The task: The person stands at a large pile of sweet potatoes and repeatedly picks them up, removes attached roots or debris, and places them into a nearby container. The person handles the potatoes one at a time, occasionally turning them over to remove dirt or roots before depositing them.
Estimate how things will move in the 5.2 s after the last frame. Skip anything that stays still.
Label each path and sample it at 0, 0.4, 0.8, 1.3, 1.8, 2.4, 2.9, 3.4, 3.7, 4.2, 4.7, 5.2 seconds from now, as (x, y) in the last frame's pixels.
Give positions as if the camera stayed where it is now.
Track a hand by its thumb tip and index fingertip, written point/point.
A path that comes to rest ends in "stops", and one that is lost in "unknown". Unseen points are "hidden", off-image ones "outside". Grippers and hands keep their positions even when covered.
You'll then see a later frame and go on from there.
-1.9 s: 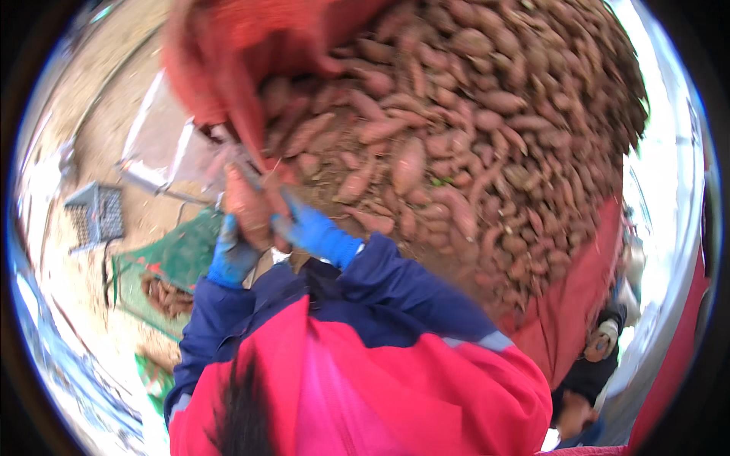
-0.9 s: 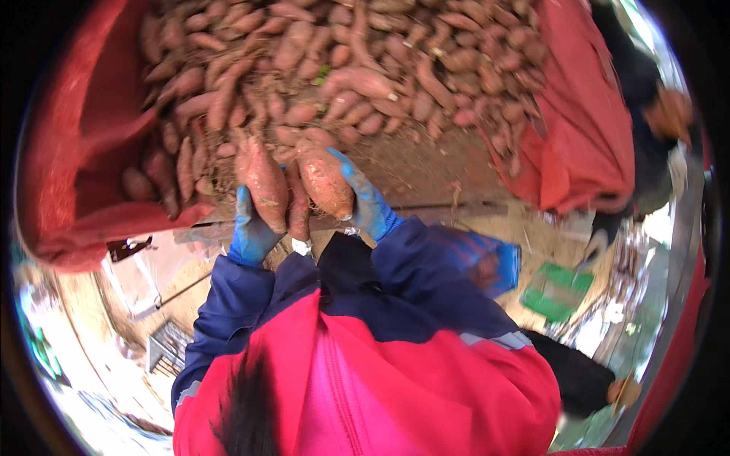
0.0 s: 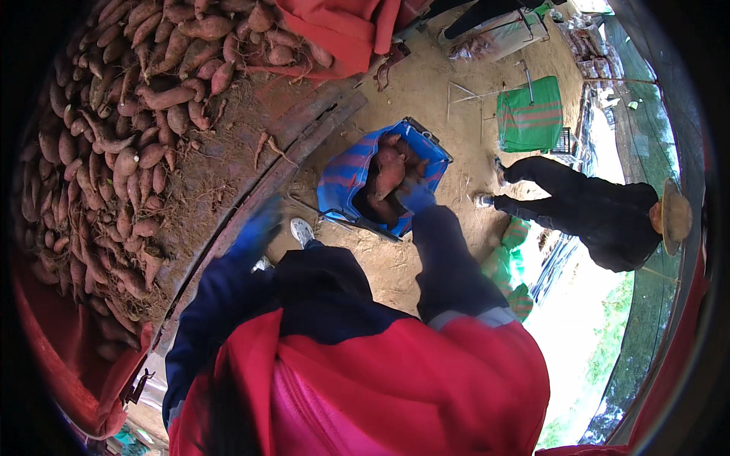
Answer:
large curved sweet potato: (168, 97) (168, 97) (151, 152) (157, 255) (287, 151) (392, 176) (389, 197) stops
blue and grey work glove: (258, 228) (200, 302) (180, 310) (140, 289) (189, 217) (197, 194) (154, 217) (160, 213) (171, 211) (159, 292) (203, 343) (232, 329)
left hand: (273, 213)/(277, 200) (187, 281)/(196, 268) (169, 292)/(176, 280) (119, 268)/(127, 242) (204, 201)/(205, 176) (211, 195)/(216, 181) (176, 212)/(167, 184) (184, 215)/(176, 190) (188, 211)/(179, 187) (157, 275)/(147, 265) (190, 329)/(185, 328) (217, 312)/(213, 310)
right hand: (401, 192)/(406, 179) (328, 181)/(330, 164) (148, 164)/(135, 150) (136, 249)/(144, 242) (275, 148)/(287, 115) (368, 201)/(376, 194) (326, 197)/(330, 193) (315, 219)/(306, 230) (292, 255)/(296, 255) (199, 220)/(202, 218) (154, 222)/(162, 216) (156, 259)/(146, 245)

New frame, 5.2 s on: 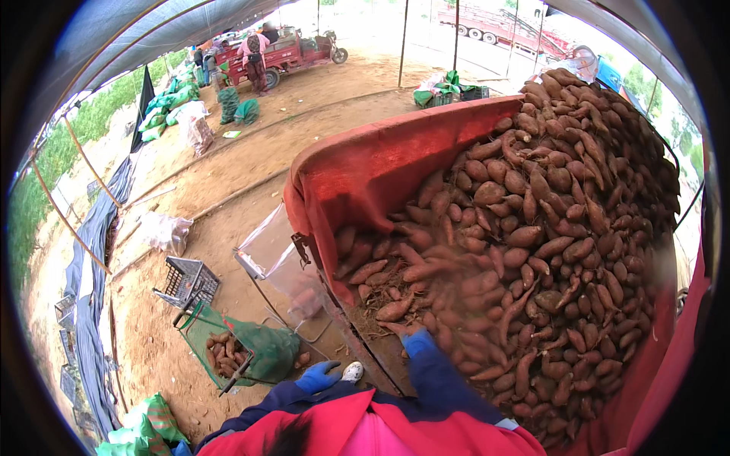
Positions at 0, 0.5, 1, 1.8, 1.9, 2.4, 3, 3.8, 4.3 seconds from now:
broken wedge-shaped sweet potato: (401, 329) (388, 328) (434, 319) hidden hidden hidden hidden hidden hidden
blue and grey work glove: (318, 376) (337, 362) (390, 339) (403, 354) (407, 352) (392, 345) (390, 324) (524, 381) (521, 388)
left hand: (340, 374)/(339, 364) (357, 360)/(353, 347) (412, 336)/(408, 324) (436, 365)/(430, 363) (438, 361)/(439, 359) (400, 359)/(402, 349) (412, 300)/(425, 306) (397, 320)/(397, 329) (337, 309)/(336, 316)
right hand: (398, 326)/(409, 315) (397, 338)/(401, 325) (431, 332)/(440, 327) (435, 329)/(426, 328) (443, 324)/(433, 322) (413, 338)/(417, 336) (427, 319)/(428, 311) (522, 413)/(523, 418) (427, 383)/(433, 381)

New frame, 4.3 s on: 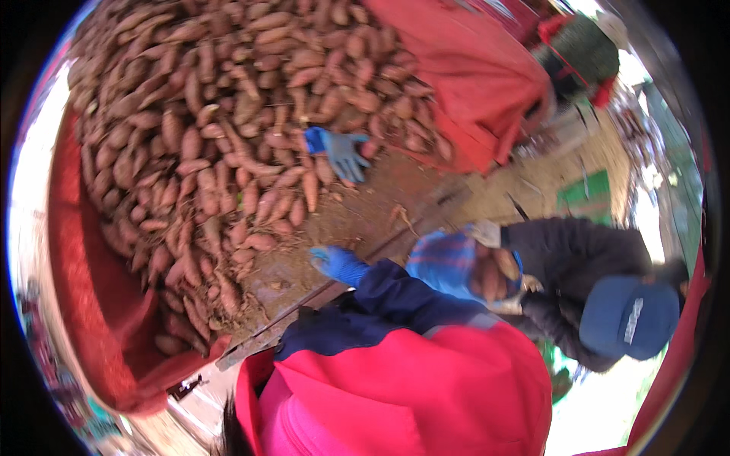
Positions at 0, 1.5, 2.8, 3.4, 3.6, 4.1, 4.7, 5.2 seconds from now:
right hand: (313, 261)/(313, 251) (289, 297)/(281, 288) (306, 287)/(300, 278) (313, 279)/(307, 270) (316, 278)/(311, 268) (315, 285)/(310, 275) (316, 284)/(310, 276) (315, 287)/(307, 280)

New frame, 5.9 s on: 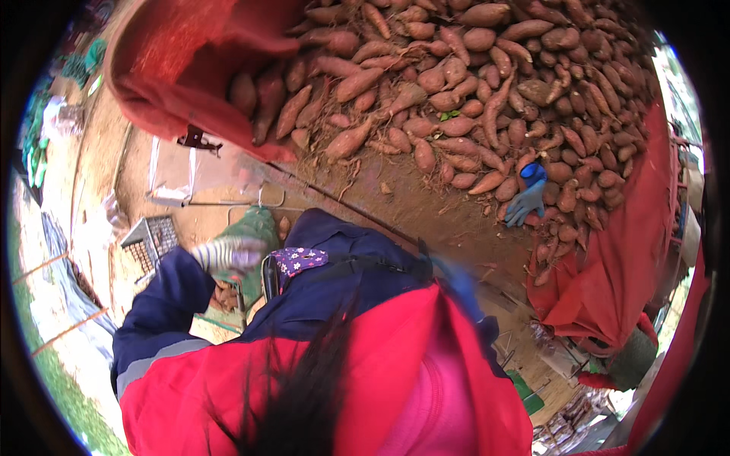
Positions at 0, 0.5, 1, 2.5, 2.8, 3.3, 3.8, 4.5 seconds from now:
left hand: (258, 260)/(263, 253) (270, 240)/(271, 233) (241, 244)/(240, 244) (251, 246)/(250, 248) (254, 249)/(251, 251) (265, 253)/(261, 254) (263, 279)/(246, 274) (219, 290)/(206, 283)
right hand: (430, 272)/(428, 257) (415, 309)/(409, 299) (418, 271)/(420, 249) (413, 252)/(415, 238) (411, 251)/(413, 237) (408, 247)/(411, 233) (406, 240)/(407, 224) (401, 233)/(400, 219)

